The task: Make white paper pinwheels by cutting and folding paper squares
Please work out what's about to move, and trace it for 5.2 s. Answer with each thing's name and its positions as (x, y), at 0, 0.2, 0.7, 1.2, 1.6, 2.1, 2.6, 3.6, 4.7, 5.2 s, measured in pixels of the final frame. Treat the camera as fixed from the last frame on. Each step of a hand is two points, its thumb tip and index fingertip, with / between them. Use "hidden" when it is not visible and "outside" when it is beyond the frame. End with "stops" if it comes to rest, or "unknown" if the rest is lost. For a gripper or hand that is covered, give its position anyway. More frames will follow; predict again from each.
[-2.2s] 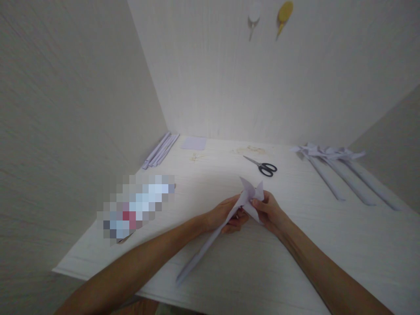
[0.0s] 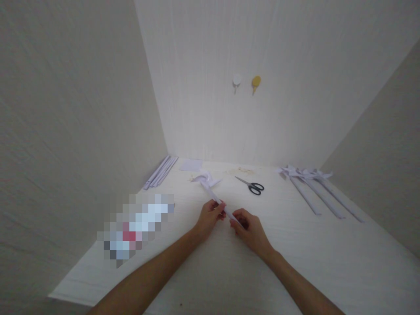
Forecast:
white paper pinwheel on a stick: (215, 198) (216, 198) (214, 198) (214, 199) (234, 191) (355, 203) (357, 214) (349, 206) stops
left hand: (225, 203)/(224, 206) (225, 203)/(224, 206) (225, 203)/(223, 206) (225, 203)/(224, 206) (225, 202)/(225, 200) (229, 208)/(229, 207) (228, 209)/(228, 209) (230, 210)/(229, 211) (199, 168)/(199, 169) (200, 166)/(199, 163)
right hand: (231, 221)/(231, 220) (229, 224)/(230, 220) (231, 221)/(230, 222) (232, 219)/(233, 225) (246, 210)/(247, 211) (361, 218)/(360, 219) (367, 229)/(365, 229) (254, 208)/(259, 220) (230, 210)/(230, 216) (230, 211)/(229, 216)

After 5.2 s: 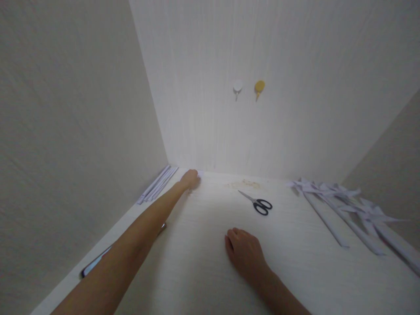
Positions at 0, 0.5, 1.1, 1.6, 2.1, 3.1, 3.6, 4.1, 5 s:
white paper square: (198, 177) (198, 176) (199, 176) (199, 175) (199, 176) (197, 175) (196, 175) (196, 173) (201, 166)
left hand: (200, 179)/(199, 175) (198, 180)/(195, 182) (200, 181)/(195, 181) (200, 180)/(195, 181) (198, 179)/(197, 175) unknown

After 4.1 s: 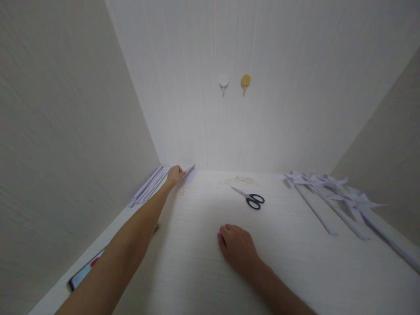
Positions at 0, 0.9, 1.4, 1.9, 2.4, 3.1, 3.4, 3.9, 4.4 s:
white paper square: (188, 171) (190, 164) (217, 195) (228, 224) (227, 247) (234, 245) (231, 242) (225, 238) (224, 238)
left hand: (185, 173)/(182, 175) (190, 161)/(182, 165) (204, 190)/(195, 199) (211, 223)/(208, 231) (212, 241)/(210, 222) (222, 268)/(230, 255) (218, 268)/(229, 247) (215, 265)/(224, 245) (211, 264)/(223, 247)
right hand: (222, 233)/(222, 240) (222, 234)/(222, 239) (225, 230)/(225, 225) (230, 231)/(241, 218) (236, 238)/(242, 218) (241, 226)/(246, 221) (244, 228)/(239, 224) (235, 239)/(229, 238) (235, 257)/(225, 254)

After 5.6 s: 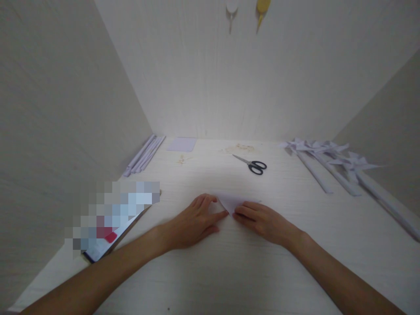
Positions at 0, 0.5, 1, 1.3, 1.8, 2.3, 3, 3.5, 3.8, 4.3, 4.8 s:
left hand: (217, 228)/(230, 213) (219, 228)/(229, 215) (220, 233)/(233, 213) (220, 235)/(233, 216) stops
right hand: (239, 219)/(234, 219) (242, 222)/(233, 221) (242, 220)/(237, 222) (244, 225)/(236, 224) (245, 228)/(237, 228) (251, 231)/(239, 229) (249, 231)/(238, 230) (249, 229)/(238, 230) (244, 225)/(234, 223) (239, 215)/(230, 200) (239, 215)/(227, 199)

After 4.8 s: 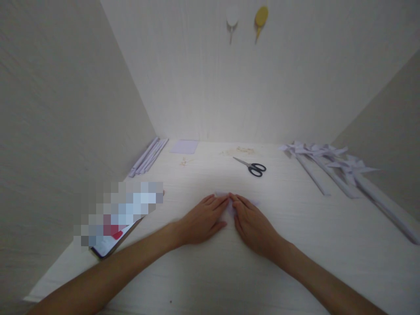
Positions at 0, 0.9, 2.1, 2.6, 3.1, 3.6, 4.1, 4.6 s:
white paper square: (232, 203) (238, 206) (227, 211) (212, 216) (213, 229) (217, 217) stops
right hand: (238, 215)/(227, 200) (253, 222)/(248, 202) (234, 208)/(237, 207) (230, 221)/(219, 222) (223, 240)/(216, 237) (223, 216)/(233, 224) (224, 214)/(234, 223) (223, 216)/(232, 216)

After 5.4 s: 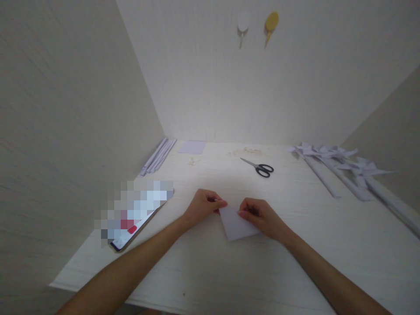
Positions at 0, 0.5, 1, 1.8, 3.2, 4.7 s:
white paper square: (236, 223) (235, 215) (234, 230) (228, 215) (233, 206) (230, 198)
left hand: (228, 204)/(224, 208) (223, 194)/(221, 198) (228, 201)/(221, 212) (216, 190)/(211, 201) (224, 201)/(229, 203) (218, 188)/(218, 193)
right hand: (238, 213)/(243, 218) (240, 207)/(243, 211) (233, 216)/(236, 224) (238, 207)/(238, 208) (239, 202)/(244, 212) (239, 204)/(240, 206)

